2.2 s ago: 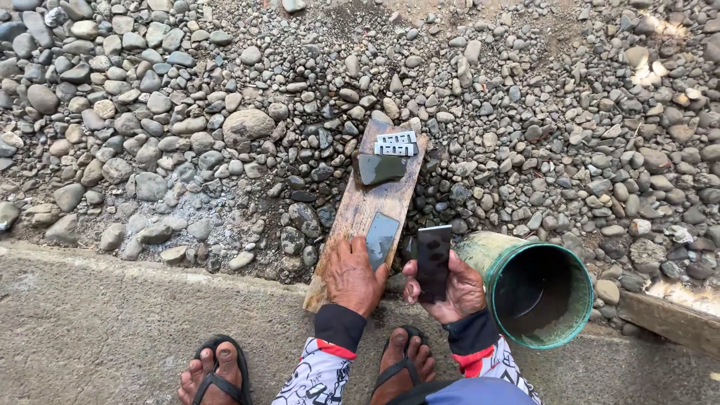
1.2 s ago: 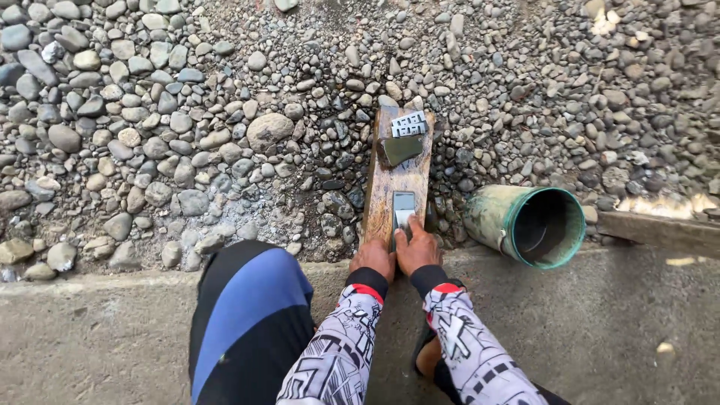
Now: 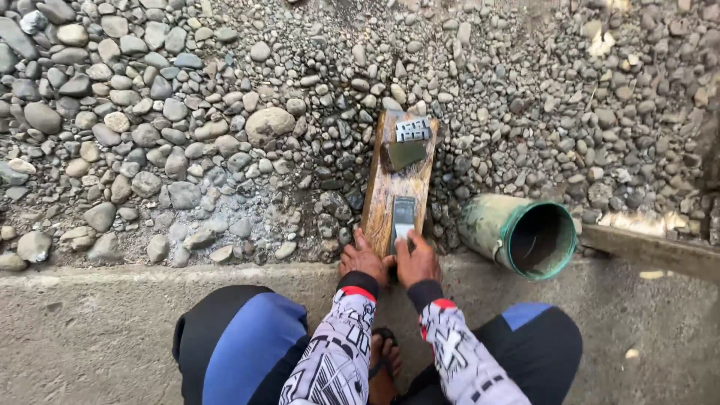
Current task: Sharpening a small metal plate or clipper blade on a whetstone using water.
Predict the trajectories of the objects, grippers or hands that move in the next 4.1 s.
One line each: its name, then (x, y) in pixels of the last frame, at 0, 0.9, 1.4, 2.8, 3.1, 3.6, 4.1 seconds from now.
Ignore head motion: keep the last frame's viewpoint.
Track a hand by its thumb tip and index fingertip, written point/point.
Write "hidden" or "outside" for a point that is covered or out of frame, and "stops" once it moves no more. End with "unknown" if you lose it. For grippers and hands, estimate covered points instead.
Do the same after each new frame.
flat rectangular metal blade: (405, 237) (403, 254) (403, 234) (397, 245) (403, 218) (399, 249) (400, 235)
right hand: (399, 243)/(411, 234) (396, 255)/(408, 247) (396, 236)/(406, 233) (392, 244)/(402, 236) (396, 221)/(405, 216) (395, 254)/(405, 245) (393, 238)/(403, 234)

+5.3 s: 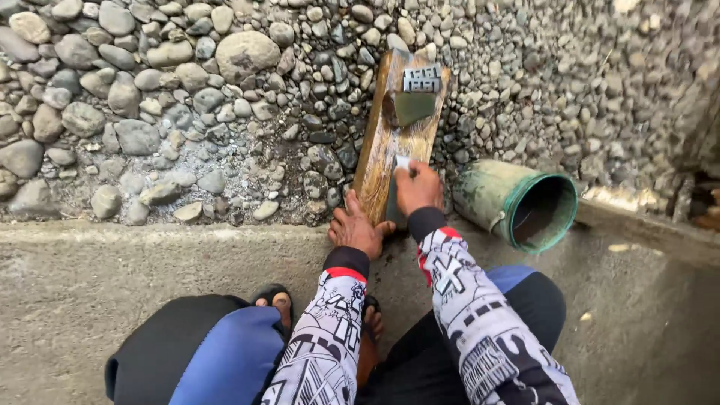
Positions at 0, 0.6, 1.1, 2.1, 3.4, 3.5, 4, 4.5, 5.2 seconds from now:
flat rectangular metal blade: (404, 166) (399, 202) (405, 170) (407, 166) (396, 217) (404, 176) (403, 180) (396, 217) (396, 209)
right hand: (398, 175)/(411, 171) (393, 207)/(402, 202) (398, 176)/(408, 172) (392, 182)/(403, 183) (387, 226)/(400, 213) (393, 188)/(403, 181) (391, 187)/(405, 179) (385, 225)/(399, 213) (388, 214)/(398, 206)

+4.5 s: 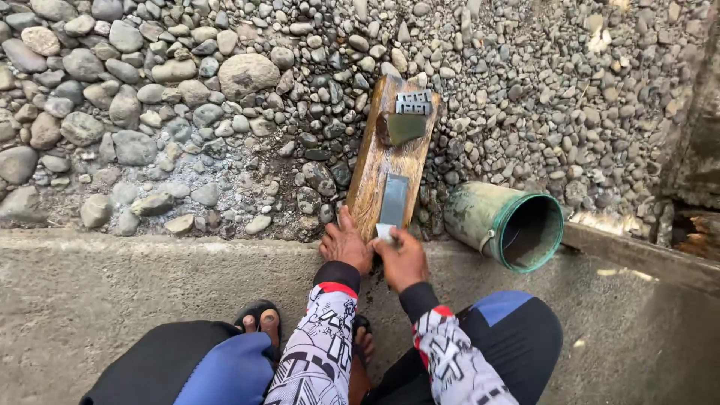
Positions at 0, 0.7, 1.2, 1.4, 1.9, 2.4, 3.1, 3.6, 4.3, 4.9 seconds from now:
flat rectangular metal blade: (387, 235) (387, 227) (395, 197) (385, 224) (391, 211) (396, 178) (397, 181) (390, 216) (391, 217) (395, 183)
right hand: (376, 243)/(390, 232) (378, 232)/(389, 225) (381, 201)/(392, 194) (375, 232)/(381, 222) (382, 213)/(392, 204) (389, 185)/(402, 178) (389, 191)/(398, 185) (381, 226)/(392, 216) (383, 227)/(393, 219) (387, 198)/(396, 190)

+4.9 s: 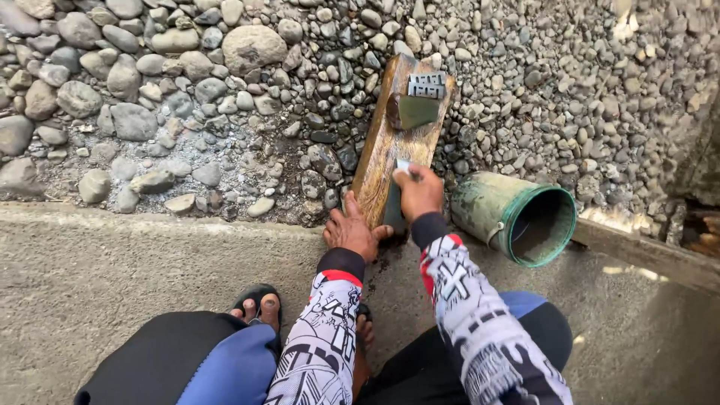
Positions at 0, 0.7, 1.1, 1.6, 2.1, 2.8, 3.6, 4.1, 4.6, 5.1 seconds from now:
flat rectangular metal blade: (405, 170) (406, 165) (444, 226) (435, 231) (400, 201) (412, 168) (409, 170) (393, 212) (409, 164) (403, 193)
right hand: (396, 185)/(406, 176) (399, 171)/(409, 165) (476, 220)/(429, 195) (464, 221)/(423, 202) (391, 210)/(409, 196) (402, 181)/(412, 177) (400, 178)/(410, 173) (386, 219)/(399, 212) (399, 190)/(405, 187) (397, 202)/(406, 196)

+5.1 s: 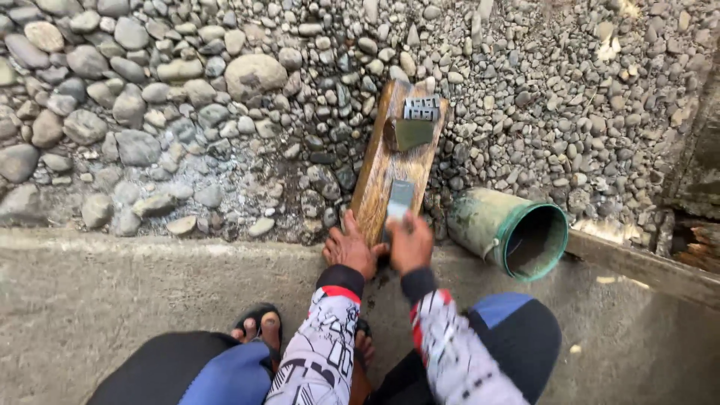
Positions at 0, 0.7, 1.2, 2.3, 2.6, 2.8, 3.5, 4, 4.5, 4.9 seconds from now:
flat rectangular metal blade: (398, 214) (398, 205) (396, 233) (401, 204) (396, 234) (400, 205) (399, 188) (388, 227) (398, 202) (399, 212)
right hand: (393, 223)/(402, 216) (389, 215)/(399, 207) (392, 239)/(404, 232) (397, 215)/(406, 207) (391, 241)/(403, 233) (393, 215)/(402, 207) (391, 195)/(401, 191) (387, 233)/(399, 224) (391, 211)/(401, 204) (390, 217)/(404, 211)

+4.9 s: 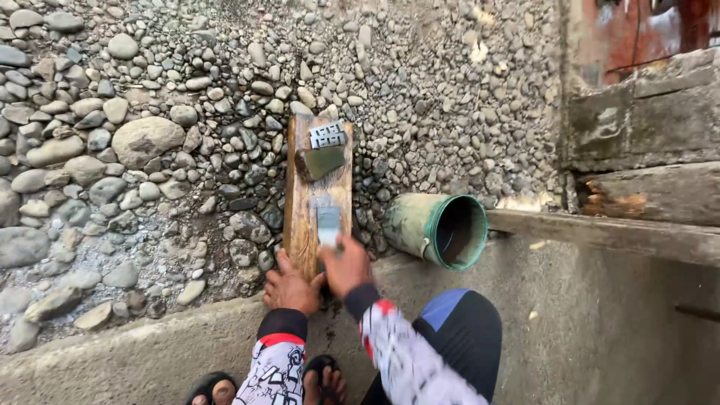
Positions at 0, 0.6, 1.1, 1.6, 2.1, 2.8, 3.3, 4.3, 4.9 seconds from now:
flat rectangular metal blade: (331, 239) (333, 217) (334, 235) (333, 256) (333, 208) (335, 210) (331, 235) (331, 208) (330, 253)
right hand: (322, 245)/(336, 236) (324, 236)/(332, 232) (326, 247)/(333, 242) (324, 264)/(336, 252) (325, 223)/(332, 220) (329, 227)/(337, 227) (322, 248)/(334, 241) (324, 214)/(336, 207) (321, 261)/(330, 252)

